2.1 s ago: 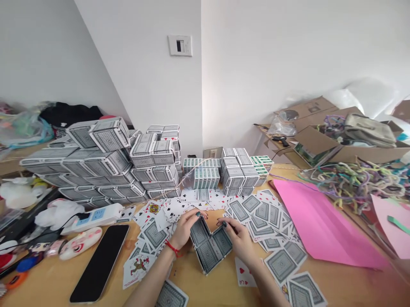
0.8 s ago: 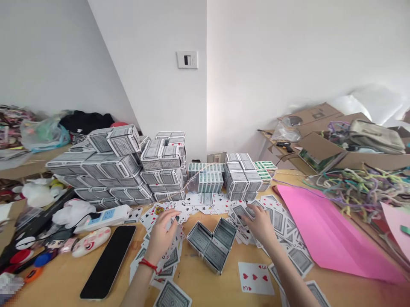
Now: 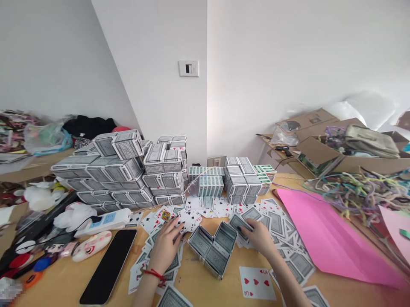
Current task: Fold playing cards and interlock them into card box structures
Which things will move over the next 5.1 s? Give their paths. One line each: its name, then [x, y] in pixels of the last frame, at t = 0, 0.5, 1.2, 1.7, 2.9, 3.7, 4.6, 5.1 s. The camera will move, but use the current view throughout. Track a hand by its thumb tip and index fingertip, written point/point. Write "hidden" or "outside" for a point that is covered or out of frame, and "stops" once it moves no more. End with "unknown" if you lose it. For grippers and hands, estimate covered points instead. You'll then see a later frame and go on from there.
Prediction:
gray-backed playing card: [240, 223] [239, 224] [236, 216] [219, 209] [220, 207] [219, 210] [219, 212] [217, 213]
folded gray-backed playing card: [208, 202] [208, 202] [209, 206] [203, 206] [204, 209] [203, 210] [204, 212] [208, 213]
left hand: [181, 234]/[186, 226] [185, 231]/[190, 225] [210, 214]/[209, 201] [207, 216]/[204, 199] [207, 217]/[204, 198] [207, 218]/[204, 200] [208, 221]/[206, 202] [212, 222]/[209, 202]
right hand: [243, 227]/[244, 229] [242, 227]/[243, 231] [238, 219]/[237, 221] [225, 213]/[223, 212] [226, 209]/[227, 217] [225, 211]/[225, 218] [223, 212]/[226, 221] [220, 214]/[222, 222]

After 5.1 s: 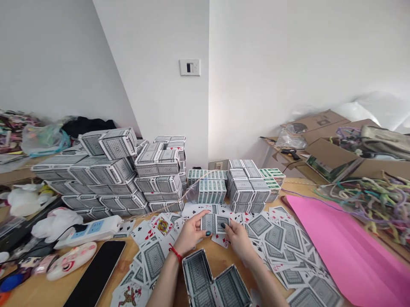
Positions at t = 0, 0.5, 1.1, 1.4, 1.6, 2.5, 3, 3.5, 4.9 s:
gray-backed playing card: [219, 223] [218, 224] [202, 201] [203, 202] [206, 203] [206, 202] [202, 201] [207, 223] hidden
folded gray-backed playing card: [208, 223] [207, 223] [193, 208] [194, 208] [196, 208] [197, 209] [193, 207] [199, 220] hidden
red diamonds playing card: [221, 239] [221, 239] [221, 239] [222, 227] [222, 237] [212, 244] [215, 242] [217, 224] [216, 226]
left hand: [212, 234]/[210, 210] [211, 233]/[210, 211] [195, 215]/[189, 199] [196, 215]/[189, 197] [199, 216]/[193, 198] [199, 217]/[196, 201] [197, 215]/[189, 199] [202, 218]/[205, 215] [210, 225]/[205, 230]
right hand: [222, 224]/[225, 234] [220, 224]/[226, 234] [234, 222]/[235, 216] [222, 240]/[225, 215] [223, 234]/[225, 226] [211, 250]/[212, 240] [216, 247]/[217, 237] [229, 221]/[227, 214] [222, 224]/[221, 218]

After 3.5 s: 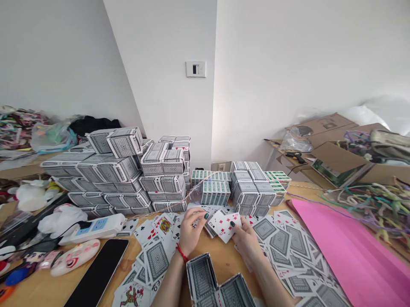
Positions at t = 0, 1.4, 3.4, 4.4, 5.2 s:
left hand: [205, 219]/[209, 217] [213, 226]/[208, 231] [210, 224]/[216, 227] [216, 223]/[213, 234] [211, 219]/[206, 231]

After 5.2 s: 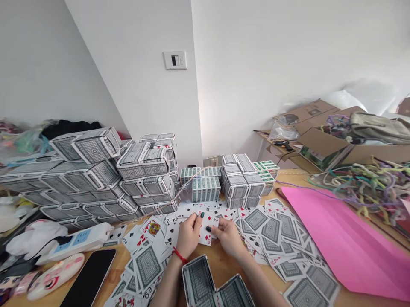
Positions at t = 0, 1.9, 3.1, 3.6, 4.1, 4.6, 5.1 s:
left hand: [202, 217]/[197, 229] [200, 218]/[196, 232] [201, 222]/[201, 233] [203, 221]/[198, 236] [204, 220]/[205, 232] [205, 219]/[205, 236] [203, 220]/[207, 220]
right hand: [207, 229]/[213, 231] [209, 226]/[211, 235] [210, 223]/[215, 236] [210, 225]/[215, 231] [215, 217]/[216, 232] [216, 218]/[222, 235] [218, 217]/[218, 227]

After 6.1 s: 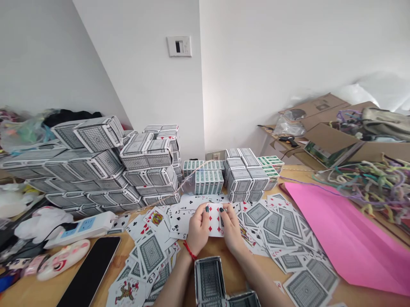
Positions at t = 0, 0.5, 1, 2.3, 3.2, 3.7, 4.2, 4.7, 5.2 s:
red diamonds playing card: [215, 220] [215, 222] [216, 223] [210, 221] [212, 210] [212, 215] [210, 222] [211, 217] [212, 221]
left hand: [208, 211]/[210, 205] [208, 214]/[212, 209] [206, 217]/[212, 217] [209, 212]/[206, 218] [208, 210]/[205, 206] [207, 211]/[206, 214] [207, 211]/[210, 211] [207, 214]/[210, 207] [206, 215]/[210, 211]
right hand: [223, 211]/[220, 212] [224, 216]/[221, 214] [221, 219]/[221, 218] [216, 217]/[212, 219] [220, 208]/[219, 211] [219, 210]/[218, 213] [214, 215]/[213, 221] [218, 212]/[218, 213] [219, 215]/[219, 213]

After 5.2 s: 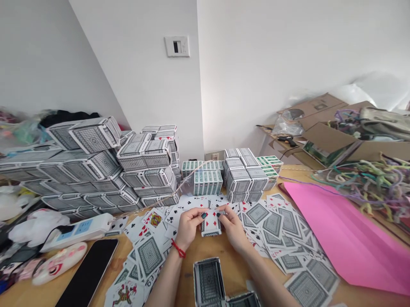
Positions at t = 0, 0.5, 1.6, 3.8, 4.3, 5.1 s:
red diamonds playing card: [211, 222] [211, 220] [210, 220] [210, 211] [213, 216] [215, 214]
left hand: [205, 216]/[209, 212] [205, 216]/[210, 212] [210, 214]/[209, 216] [203, 208]/[203, 203] [209, 214]/[210, 208] [206, 213]/[205, 209]

